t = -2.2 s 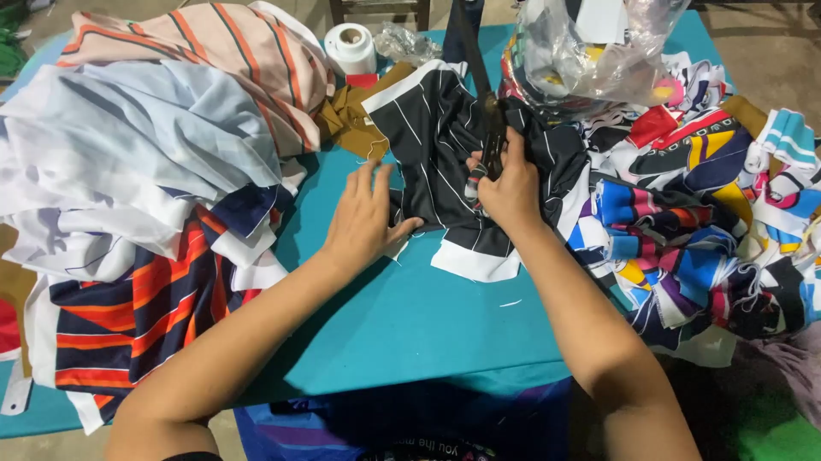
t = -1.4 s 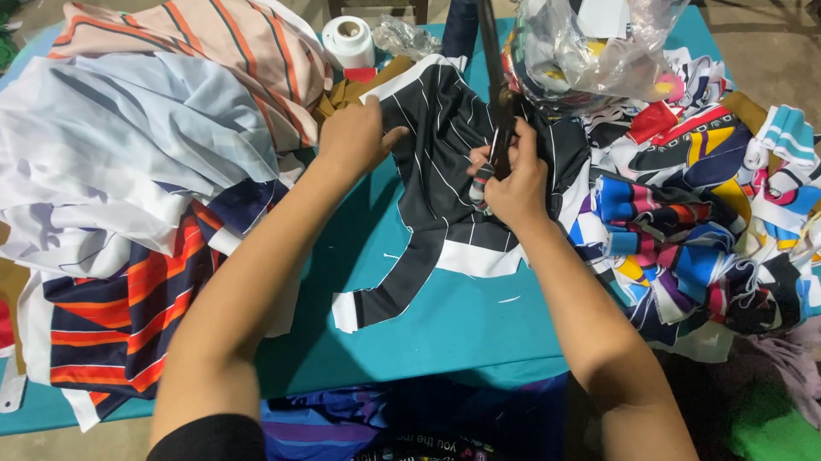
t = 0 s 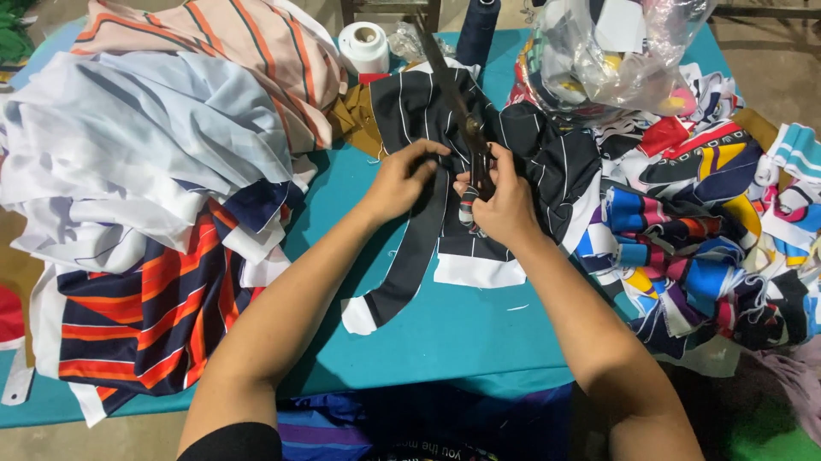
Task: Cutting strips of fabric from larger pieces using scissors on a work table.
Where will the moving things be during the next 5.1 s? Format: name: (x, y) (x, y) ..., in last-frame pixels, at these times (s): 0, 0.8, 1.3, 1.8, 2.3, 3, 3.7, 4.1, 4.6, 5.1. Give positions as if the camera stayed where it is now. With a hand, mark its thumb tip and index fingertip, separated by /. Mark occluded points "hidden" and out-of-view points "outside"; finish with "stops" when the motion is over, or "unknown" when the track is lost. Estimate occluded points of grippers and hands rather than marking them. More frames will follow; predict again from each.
large tailor's scissors: (471, 127) (477, 122) (471, 133) (470, 131) (470, 136) (477, 222) (458, 242) (440, 227) (432, 203) (426, 207)
left hand: (431, 165)/(447, 151) (440, 188)/(460, 170) (443, 182)/(453, 159) (447, 179)/(459, 178) (438, 165)/(456, 152) (416, 147)/(427, 122) (422, 163)/(424, 114) (416, 154)/(417, 113) (409, 152)/(405, 97) (389, 107)/(403, 109)
right hand: (457, 187)/(481, 147) (460, 182)/(486, 145) (450, 188)/(476, 149) (456, 188)/(478, 149) (470, 198)/(465, 156) (521, 252)/(471, 241) (499, 271)/(478, 333) (470, 294)/(434, 240) (476, 256)/(414, 224) (447, 260)/(417, 228)

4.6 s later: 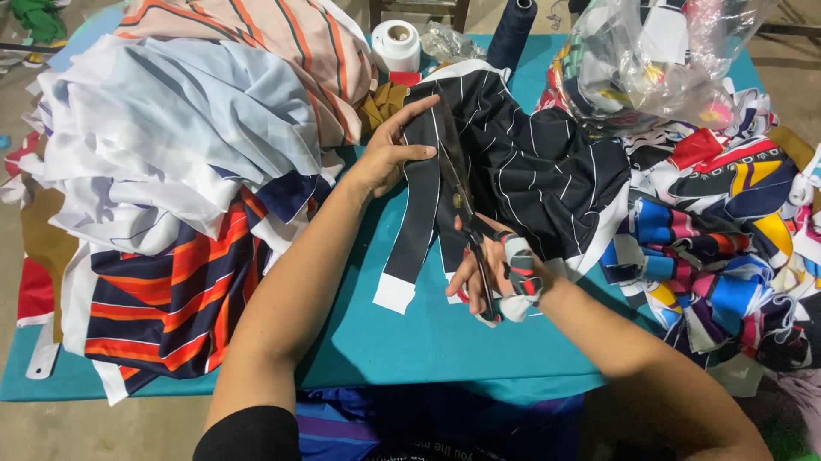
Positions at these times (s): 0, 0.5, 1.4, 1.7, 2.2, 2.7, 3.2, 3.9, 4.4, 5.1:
large tailor's scissors: (460, 204) (453, 207) (453, 206) (455, 206) (460, 199) (475, 195) (472, 196) (455, 237) (550, 273) (498, 113)
left hand: (438, 153)/(436, 98) (421, 106)/(434, 109) (392, 131)/(409, 108) (412, 151)/(439, 90) (441, 175)/(438, 171) (461, 167)/(460, 165) (440, 189)/(449, 181) (420, 120)/(422, 134) (421, 118)/(410, 132) (426, 145)/(426, 90)
right hand: (502, 259)/(441, 224) (471, 262)/(441, 228) (466, 259)/(438, 226) (473, 255)/(447, 234) (494, 257)/(448, 222) (478, 266)/(440, 225) (460, 264)/(432, 221) (452, 299)/(435, 246) (585, 354)/(563, 258) (483, 179)/(507, 144)

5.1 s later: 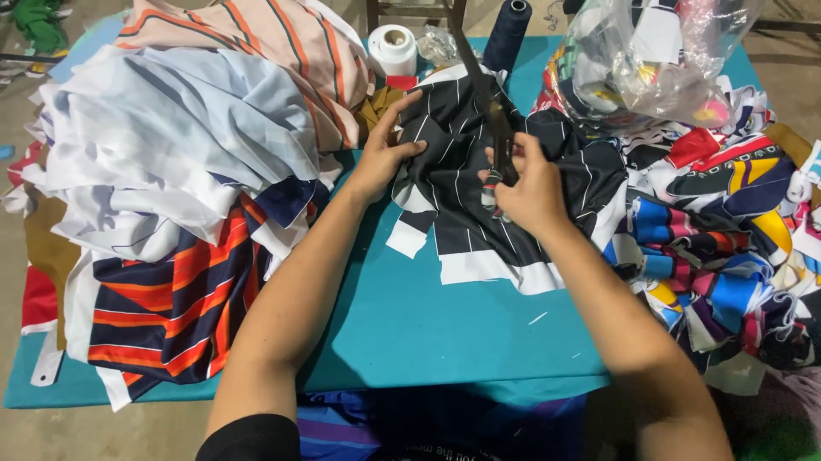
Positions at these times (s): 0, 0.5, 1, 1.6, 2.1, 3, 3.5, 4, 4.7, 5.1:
large tailor's scissors: (495, 113) (533, 106) (542, 101) (541, 104) (522, 109) (519, 110) (531, 104) (513, 109) stops
black fabric with white pinstripes: (488, 177) (495, 175) (493, 175) (500, 199) (486, 200) stops
left hand: (424, 145)/(422, 91) (437, 181)/(437, 138) (439, 203)/(445, 184) (483, 182)/(484, 185) (417, 84)/(414, 68) (409, 66)/(400, 62) (429, 214)/(392, 179) (400, 255)/(401, 226) (421, 188)/(393, 164) (438, 167)/(411, 102)
right hand: (481, 179)/(504, 143) (518, 171)/(546, 144) (505, 153)/(541, 134) (508, 156)/(541, 135) (520, 179)/(530, 142) (516, 175)/(529, 142) (512, 165)/(540, 141) (493, 167)/(523, 144) stops

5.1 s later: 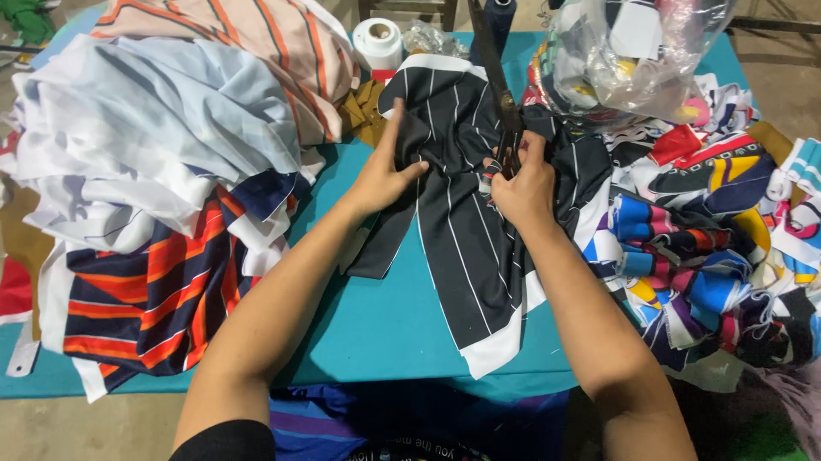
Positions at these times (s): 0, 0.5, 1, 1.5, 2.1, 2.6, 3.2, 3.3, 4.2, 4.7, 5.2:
large tailor's scissors: (505, 102) (482, 113) (477, 123) (487, 126) (483, 121) (469, 129) (465, 149) (459, 151) (465, 253) (439, 231) (423, 208)
left hand: (425, 160)/(398, 94) (407, 150)/(419, 115) (403, 156)/(423, 124) (407, 157)/(424, 162) (412, 151)/(419, 137) (405, 153)/(426, 158) (407, 156)/(427, 153) (407, 155)/(428, 148) (420, 152)/(420, 120) (419, 166)/(416, 115) (411, 163)/(402, 98)
right hand: (486, 164)/(515, 140) (457, 173)/(489, 143) (493, 191)/(503, 154) (453, 165)/(476, 155) (454, 179)/(480, 163) (446, 186)/(473, 153) (471, 179)/(451, 178) (470, 185)/(447, 173) (490, 280)/(456, 357) (474, 264)/(417, 298) (430, 256)/(411, 234)

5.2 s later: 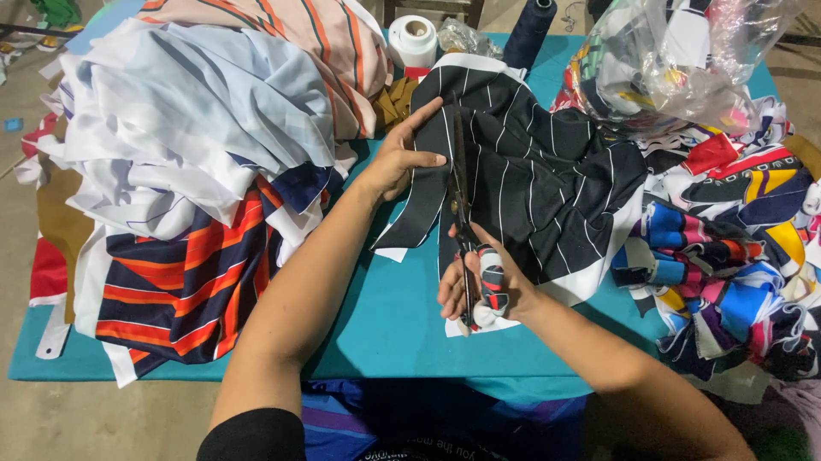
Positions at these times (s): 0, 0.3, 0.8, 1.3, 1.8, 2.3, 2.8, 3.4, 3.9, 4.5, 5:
left hand: (446, 162)/(440, 98) (445, 164)/(440, 98) (444, 169)/(442, 99) (448, 158)/(447, 110) (443, 160)/(438, 112) (442, 166)/(430, 105) (442, 169)/(429, 104) (442, 171)/(429, 103) (443, 174)/(431, 105) stops
right hand: (465, 255)/(444, 233) (451, 255)/(437, 230) (450, 257)/(440, 233) (453, 253)/(441, 233) (455, 253)/(437, 232) (456, 256)/(438, 232) (453, 257)/(438, 233) stops

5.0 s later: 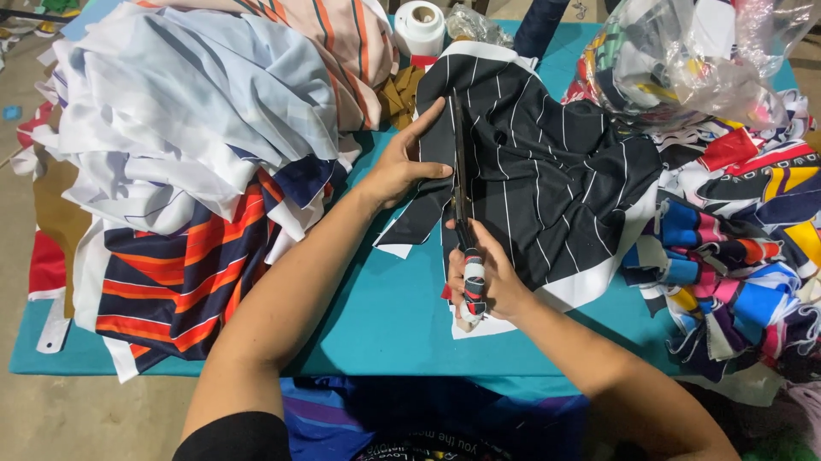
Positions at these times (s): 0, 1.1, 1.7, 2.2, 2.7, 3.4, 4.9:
large tailor's scissors: (459, 204) (557, 250) (551, 153) (525, 104) (530, 103) (552, 97) (529, 106)
black fabric with white pinstripes: (521, 174) (519, 181) (510, 183) (506, 190) (505, 188) (511, 200) (507, 200)
left hand: (450, 175)/(441, 98) (424, 134)/(445, 122) (430, 178)/(465, 169) (431, 158)/(452, 140) (432, 176)/(447, 146) (540, 321)/(543, 312) (430, 134)/(419, 135)
right hand: (455, 256)/(446, 229) (562, 320)/(552, 247) (557, 216)/(551, 192) (482, 170)/(510, 145) (512, 162)/(544, 135) (522, 154)/(558, 116) (501, 160)/(534, 123)

